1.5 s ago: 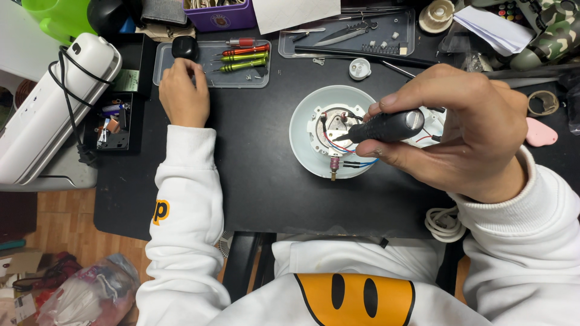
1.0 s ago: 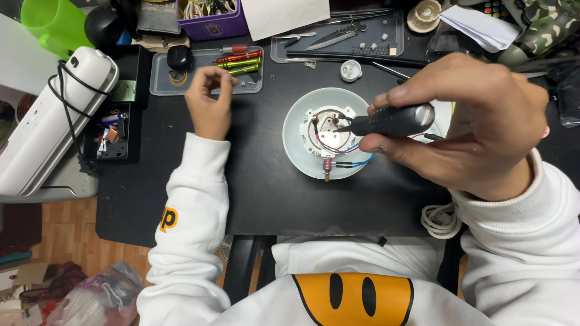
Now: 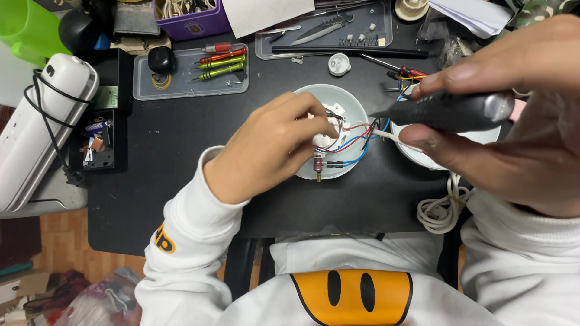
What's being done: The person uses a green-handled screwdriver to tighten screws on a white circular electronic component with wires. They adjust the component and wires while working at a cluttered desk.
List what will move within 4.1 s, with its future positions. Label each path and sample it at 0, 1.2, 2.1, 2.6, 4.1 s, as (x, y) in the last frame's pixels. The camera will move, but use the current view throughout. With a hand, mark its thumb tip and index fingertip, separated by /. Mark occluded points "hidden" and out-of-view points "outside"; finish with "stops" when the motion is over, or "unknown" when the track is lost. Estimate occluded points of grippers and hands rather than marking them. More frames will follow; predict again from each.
black screwdriver with green accents: (449, 111) (441, 118) (429, 121) (417, 124) (409, 121)
left hand: (304, 139)/(330, 136) (342, 144)/(351, 148) (338, 148)/(359, 148) (338, 145)/(349, 150) (314, 150)/(346, 146)
right hand: (397, 132)/(462, 76) (402, 135)/(418, 86) (390, 138)/(410, 86) (379, 141)/(411, 81) (370, 129)/(395, 85)

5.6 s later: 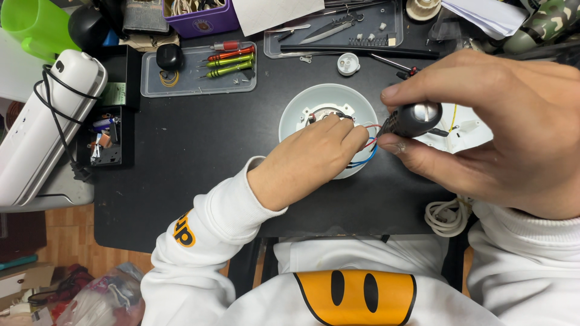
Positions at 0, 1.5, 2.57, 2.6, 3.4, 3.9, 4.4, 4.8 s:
black screwdriver with green accents: (412, 120) (409, 125) (383, 124) (383, 124) (383, 119) (376, 121) (372, 126) (370, 132)
left hand: (345, 140)/(349, 145) (320, 153)/(363, 136) (337, 142)/(369, 110) (337, 142)/(369, 110) (323, 144)/(358, 120) (317, 147)/(347, 127) (330, 142)/(348, 139) (316, 155)/(341, 136)
right hand: (374, 133)/(400, 85) (375, 144)/(398, 92) (375, 135)/(373, 116) (374, 136)/(373, 115) (373, 133)/(372, 109) (363, 130)/(356, 113) (385, 135)/(350, 110) (373, 134)/(349, 118)

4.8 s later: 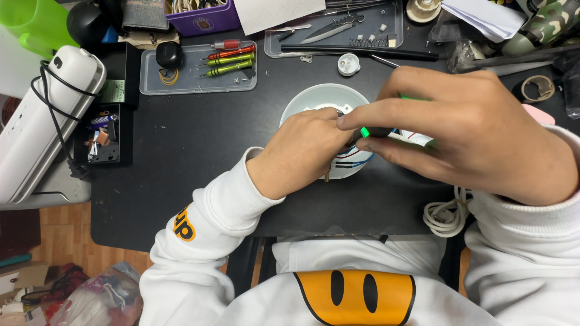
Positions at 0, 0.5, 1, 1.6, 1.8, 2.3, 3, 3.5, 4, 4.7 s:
black screwdriver with green accents: (371, 132) (365, 137) (364, 141) stops
right hand: (373, 134)/(351, 117) (372, 147)/(342, 122) (367, 151)/(333, 122) (362, 144)/(347, 129) (363, 164)/(329, 118) (369, 138)/(336, 124) (364, 148)/(336, 128) (353, 153)/(333, 131) (362, 149)/(330, 123) (382, 146)/(333, 124)

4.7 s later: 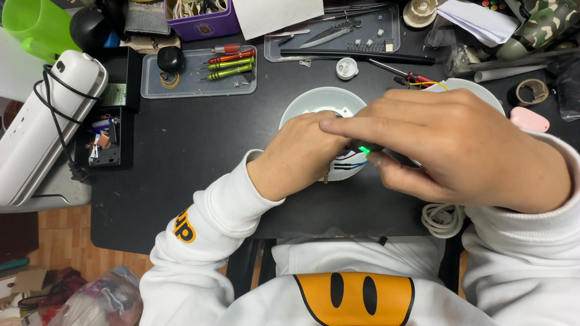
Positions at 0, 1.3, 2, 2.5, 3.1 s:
right hand: (379, 147)/(331, 126) (357, 146)/(338, 141) (357, 140)/(336, 124) (374, 143)/(327, 121) (362, 145)/(339, 130)

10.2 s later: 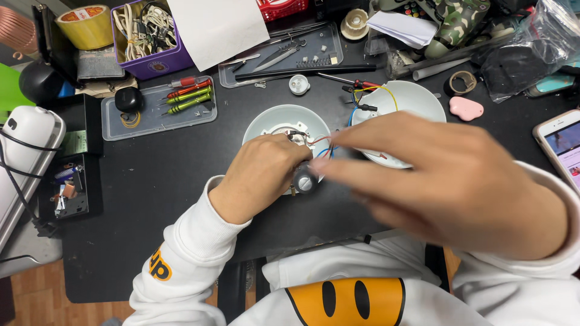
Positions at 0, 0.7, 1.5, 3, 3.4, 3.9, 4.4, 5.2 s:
black screwdriver with green accents: (304, 178) (306, 158) (307, 163) (312, 149) (307, 156) (310, 153) (309, 153) (311, 148)
left hand: (287, 166)/(289, 168) (283, 168)/(289, 170) (288, 160)/(290, 160) (289, 155)/(292, 161) (286, 159)/(290, 157) (285, 159)/(301, 154) (277, 162)/(297, 155) (280, 165)/(296, 152)
right hand: (375, 175)/(323, 166) (359, 150)/(284, 172) (323, 143)/(280, 152) (319, 155)/(275, 127) (313, 148)/(277, 139) (325, 151)/(274, 128) (323, 150)/(276, 136) (319, 154)/(278, 127)

